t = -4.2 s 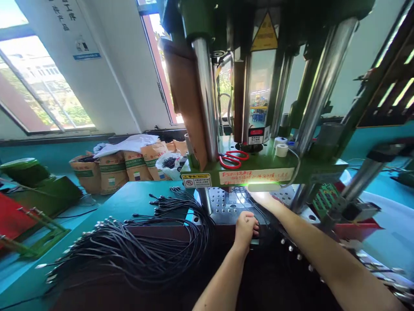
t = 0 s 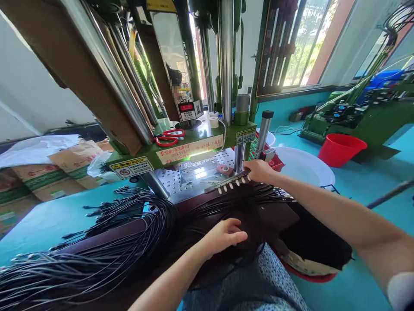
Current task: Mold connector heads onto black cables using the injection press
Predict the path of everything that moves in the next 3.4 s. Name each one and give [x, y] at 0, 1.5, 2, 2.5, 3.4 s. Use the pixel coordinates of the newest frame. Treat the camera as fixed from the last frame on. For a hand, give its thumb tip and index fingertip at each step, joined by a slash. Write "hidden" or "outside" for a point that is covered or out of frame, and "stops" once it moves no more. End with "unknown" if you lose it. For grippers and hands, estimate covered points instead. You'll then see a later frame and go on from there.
metal connector holder bar: [229, 180] [211, 168] [206, 168] [205, 167] hidden
bunch of black cables: [221, 203] [220, 183] stops
left hand: [247, 232]/[245, 225] [199, 167]/[199, 169] [191, 174]/[191, 170] [191, 167]/[192, 169] [204, 165]/[204, 166]
right hand: [252, 173]/[246, 172] [210, 160]/[212, 163] [209, 160]/[210, 161] [208, 159]/[204, 159] [204, 163]/[203, 162]

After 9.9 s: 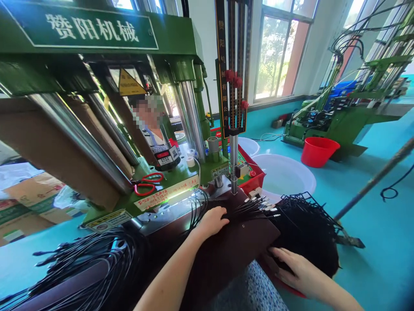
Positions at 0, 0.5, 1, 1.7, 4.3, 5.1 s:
bunch of black cables: [234, 213] [223, 201] [240, 191] [238, 194] [258, 199] [228, 255]
left hand: [228, 221]/[227, 216] [216, 208]/[213, 216] [221, 208]/[217, 214] [227, 200]/[226, 213] unknown
right hand: [282, 270]/[267, 249] [240, 215]/[233, 202] [251, 177]/[245, 169] [254, 182]/[246, 174] [262, 185]/[258, 190] [221, 256]/[210, 257]

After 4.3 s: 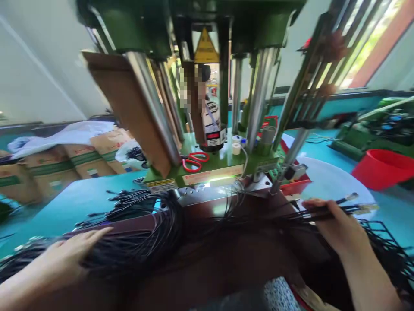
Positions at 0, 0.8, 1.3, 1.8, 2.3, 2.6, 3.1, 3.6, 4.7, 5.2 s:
bunch of black cables: [317, 213] [275, 262] [287, 279] [252, 239] [259, 246] [276, 253] [272, 251] [270, 256] [269, 259] [267, 263]
right hand: [330, 199]/[322, 203] [268, 260]/[252, 253] [270, 239]/[250, 230] [257, 199]/[251, 193] [277, 227]/[269, 226] [288, 229]/[275, 220] [284, 231]/[273, 221] [285, 231]/[275, 218] [283, 234]/[271, 220] [280, 237]/[269, 222]

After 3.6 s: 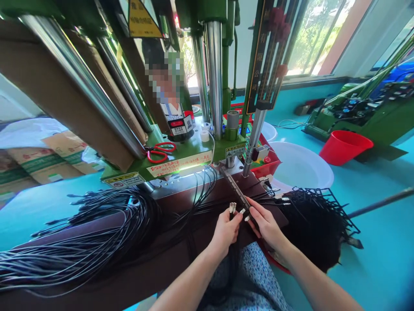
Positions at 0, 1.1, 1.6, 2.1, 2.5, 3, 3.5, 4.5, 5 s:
metal connector holder bar: [237, 192] [233, 194] [232, 199] [233, 198] [230, 200] [228, 203] [230, 201] [230, 202] [226, 205]
bunch of black cables: [235, 230] [236, 233] [233, 237] [233, 236] [232, 237] [230, 241] [229, 240] [229, 239] [224, 241]
left hand: [245, 209]/[238, 217] [239, 208]/[234, 214] [235, 205]/[232, 213] [231, 205]/[228, 213] [231, 205]/[225, 214] [229, 206]/[224, 214] [209, 201]/[213, 212] [214, 199]/[213, 214] [215, 200]/[211, 214]
right hand: [249, 207]/[243, 197] [248, 209]/[241, 200] [245, 212]/[238, 202] [248, 211]/[240, 202] [247, 213]/[238, 204] [244, 215]/[237, 205] [247, 213]/[238, 205] [248, 214]/[239, 206] [245, 219]/[236, 208]

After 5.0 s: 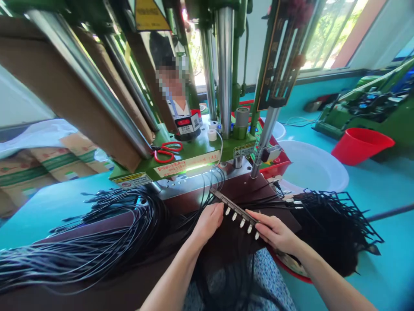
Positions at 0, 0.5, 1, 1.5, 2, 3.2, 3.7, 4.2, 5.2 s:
metal connector holder bar: [235, 208] [246, 209] [246, 212] [246, 211] [247, 209] [243, 193] stops
bunch of black cables: [204, 195] [204, 195] [204, 195] [204, 195] [204, 195] [215, 178] [216, 177] [211, 177] [210, 179]
bunch of black cables: [233, 246] [239, 238] [238, 237] [237, 236] [238, 235] [232, 211] stops
left hand: [224, 202]/[220, 217] [254, 207]/[253, 209] [255, 193]/[255, 196] [266, 202]/[265, 204] [266, 205]/[264, 202] [209, 163]/[212, 166] [213, 166]/[214, 166] stops
right hand: [256, 224]/[245, 211] [269, 229]/[257, 213] [269, 231]/[258, 215] [270, 231]/[257, 214] [269, 227]/[255, 211] [260, 210]/[258, 206] unknown

